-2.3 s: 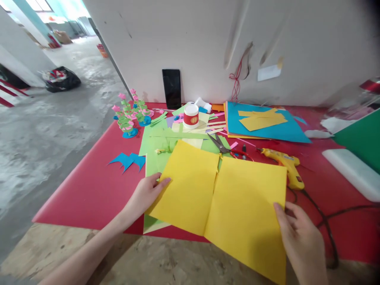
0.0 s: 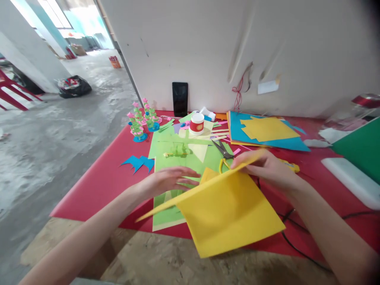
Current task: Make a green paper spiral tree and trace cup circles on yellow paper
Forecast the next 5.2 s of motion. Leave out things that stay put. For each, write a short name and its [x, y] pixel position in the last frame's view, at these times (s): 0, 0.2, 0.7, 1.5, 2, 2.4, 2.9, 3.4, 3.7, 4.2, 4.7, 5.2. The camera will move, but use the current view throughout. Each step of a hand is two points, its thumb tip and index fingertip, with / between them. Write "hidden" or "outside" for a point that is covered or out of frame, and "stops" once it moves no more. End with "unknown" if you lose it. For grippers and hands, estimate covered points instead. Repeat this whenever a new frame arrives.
yellow paper sheet for folding: [223, 206] [207, 204] [222, 167] [227, 167] [227, 168] [234, 167] [220, 222] [205, 230] [207, 230] [212, 227] [232, 207] [231, 197]
left hand: [183, 171]/[194, 175] [212, 185]/[223, 175] [218, 164]/[213, 146] [222, 170]/[218, 155] [223, 171]/[217, 154] [212, 153]/[213, 158] [225, 197]/[209, 200] [215, 206]/[202, 207] [217, 211]/[203, 212] [215, 208]/[208, 212] [219, 186]/[225, 183] [218, 187]/[223, 191]
right hand: [237, 167]/[229, 168] [228, 163]/[220, 166] [253, 156]/[248, 150] [254, 160]/[271, 183] [254, 159]/[277, 183] unknown

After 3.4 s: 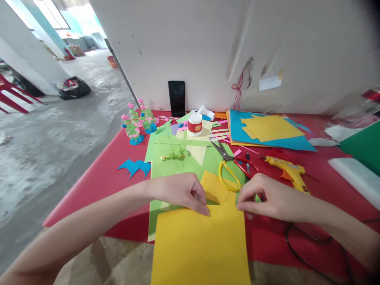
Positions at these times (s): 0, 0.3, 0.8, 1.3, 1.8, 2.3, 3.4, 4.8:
yellow paper sheet for folding: [201, 245] [203, 245] [209, 241] [231, 220] [230, 208] [235, 201] [206, 180] [218, 173]
left hand: [212, 218]/[199, 218] [215, 224]/[200, 223] [213, 220]/[205, 223] [217, 195]/[224, 191] [215, 196]/[221, 200] [193, 170]/[199, 161] [190, 181]/[190, 181] [209, 176]/[215, 171]
right hand: [240, 206]/[250, 219] [227, 213]/[223, 214] [230, 209]/[238, 226] [243, 202]/[236, 210] [241, 201]/[235, 213] [273, 204]/[268, 205] [289, 174]/[282, 172] [242, 171]/[236, 159]

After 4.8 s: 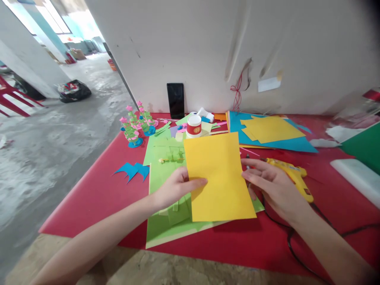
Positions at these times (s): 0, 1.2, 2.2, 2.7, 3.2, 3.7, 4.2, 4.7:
yellow paper sheet for folding: [217, 177] [213, 185] [222, 182] [222, 219] [216, 238] [209, 233] [220, 218] [221, 225]
left hand: [208, 181]/[214, 176] [220, 185]/[212, 176] [214, 176]/[215, 174] [220, 193]/[214, 197] [224, 216]/[216, 218] [216, 210]/[211, 213] [209, 198]/[215, 192] [214, 216]/[219, 220]
right hand: [242, 175]/[236, 162] [241, 185]/[241, 185] [250, 169]/[252, 173] [242, 196]/[233, 184] [229, 208]/[231, 220] [217, 205]/[218, 215] [235, 205]/[230, 215] [232, 220]/[226, 231]

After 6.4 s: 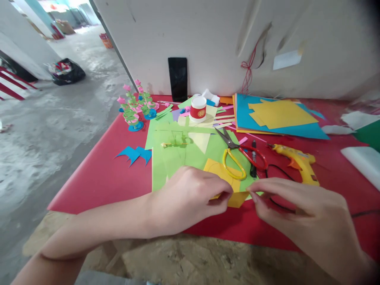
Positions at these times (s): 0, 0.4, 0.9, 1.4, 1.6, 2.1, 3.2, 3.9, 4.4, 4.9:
yellow paper sheet for folding: [235, 198] [237, 195] [242, 195] [229, 211] [226, 208] [212, 184] [203, 193] stops
red and white paper cup: [198, 108] [198, 108] [198, 108] [198, 108] [198, 108] [198, 108] [242, 145] [262, 199] [236, 197] [230, 206]
folded yellow paper with traced circle: [222, 173] [222, 173] [222, 173] [222, 173] [222, 173] [222, 173] [222, 173] [203, 150] [199, 146] [199, 146]
left hand: [225, 196]/[230, 203] [228, 194]/[232, 199] [193, 162]/[197, 165] [218, 195]/[226, 199] [189, 179]/[194, 182] [200, 197]/[210, 187] [209, 167]/[214, 159] [199, 136]/[196, 135] [191, 199]/[203, 195] [190, 199]/[202, 192]
right hand: [260, 194]/[252, 193] [251, 194]/[246, 190] [283, 193]/[271, 194] [235, 198]/[235, 202] [250, 198]/[248, 200] [227, 168]/[225, 166] [244, 128]/[231, 131] [259, 194]/[248, 180] [236, 214]/[241, 177] [230, 215]/[228, 188]

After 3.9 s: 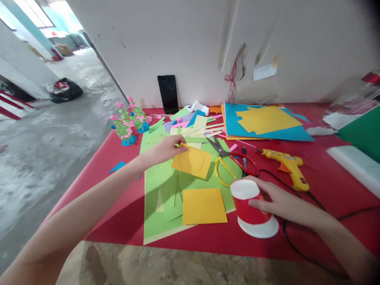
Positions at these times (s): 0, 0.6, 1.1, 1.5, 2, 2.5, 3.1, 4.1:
red and white paper cup: [252, 207] [222, 202] [216, 209] [216, 208] [207, 202] stops
left hand: [188, 147]/[186, 146] [184, 212]/[196, 207] [183, 212]/[195, 204] [183, 212]/[194, 204] [185, 214]/[193, 207] [184, 213]/[191, 209] stops
right hand: [248, 202]/[238, 188] [228, 225]/[229, 187] [224, 226]/[220, 198] [231, 225]/[221, 202] [214, 220]/[213, 188] [211, 224]/[215, 189] stops

